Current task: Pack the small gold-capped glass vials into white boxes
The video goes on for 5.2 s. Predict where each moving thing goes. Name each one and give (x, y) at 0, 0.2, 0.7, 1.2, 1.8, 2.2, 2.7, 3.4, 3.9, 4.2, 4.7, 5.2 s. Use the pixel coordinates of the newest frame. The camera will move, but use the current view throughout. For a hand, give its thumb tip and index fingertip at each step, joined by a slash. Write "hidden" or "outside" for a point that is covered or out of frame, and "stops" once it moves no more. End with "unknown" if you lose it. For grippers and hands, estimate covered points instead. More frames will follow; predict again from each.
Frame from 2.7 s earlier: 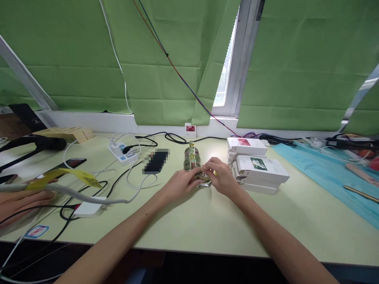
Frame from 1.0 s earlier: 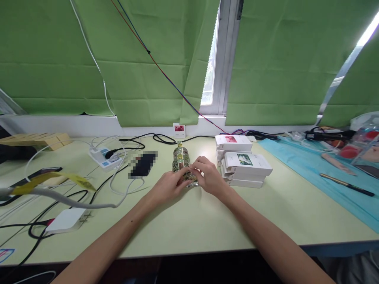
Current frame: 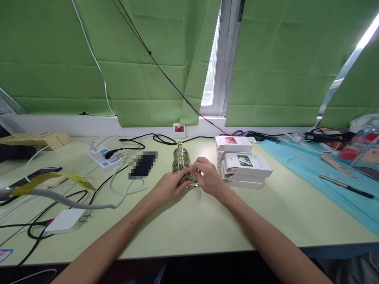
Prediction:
right hand: (193, 169)/(193, 176) (194, 169)/(192, 177) (193, 169)/(194, 176) (192, 169)/(188, 170) (189, 170)/(191, 170) (189, 170)/(192, 171) (189, 170)/(192, 171) (190, 171)/(191, 171) (190, 172)/(188, 170) (190, 171)/(188, 170) (189, 171)/(190, 172) (187, 171)/(194, 173)

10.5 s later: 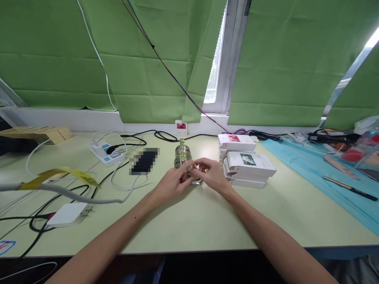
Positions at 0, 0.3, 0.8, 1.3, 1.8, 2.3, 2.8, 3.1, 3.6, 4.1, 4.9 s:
small gold cap: (207, 170) (207, 170) (207, 170) (207, 170) (207, 168) (207, 167) (207, 166) (206, 162) (204, 159) (201, 158) (199, 157)
left hand: (194, 178)/(197, 165) (194, 178)/(197, 165) (194, 177)/(197, 164) (191, 174)/(186, 179) (193, 178)/(182, 188) (192, 176)/(185, 181) (194, 177)/(183, 178) (191, 178)/(182, 180) (191, 179)/(180, 184) (191, 179)/(177, 186) (190, 178)/(178, 187)
right hand: (192, 170)/(192, 167) (193, 170)/(192, 167) (192, 169)/(192, 164) (211, 154)/(205, 152) (207, 168)/(203, 163) (210, 170)/(204, 169) (208, 169)/(204, 170) (205, 165)/(202, 165) (204, 160)/(199, 158) (205, 157)/(199, 153) (201, 158)/(197, 152)

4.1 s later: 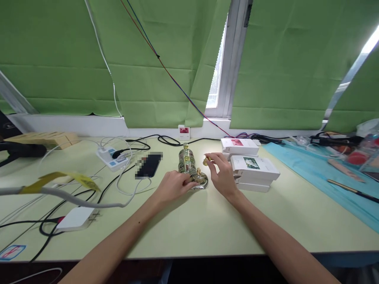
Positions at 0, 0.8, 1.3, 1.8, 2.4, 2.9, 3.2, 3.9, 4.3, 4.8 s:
small gold cap: (206, 161) (205, 160) (200, 163) (200, 165) stops
left hand: (196, 182)/(183, 190) (195, 182)/(183, 190) (195, 182)/(184, 190) (195, 182)/(184, 190) (196, 183)/(184, 191) (196, 181)/(185, 188) (197, 180)/(189, 181) (197, 181)/(196, 175) stops
right hand: (210, 160)/(204, 157) (207, 162)/(202, 156) (202, 166)/(197, 160) (201, 168)/(196, 162) (201, 170)/(196, 166) (199, 170)/(195, 167) (198, 171)/(195, 167) (198, 171)/(194, 167) (197, 171)/(197, 168) (199, 171)/(194, 166)

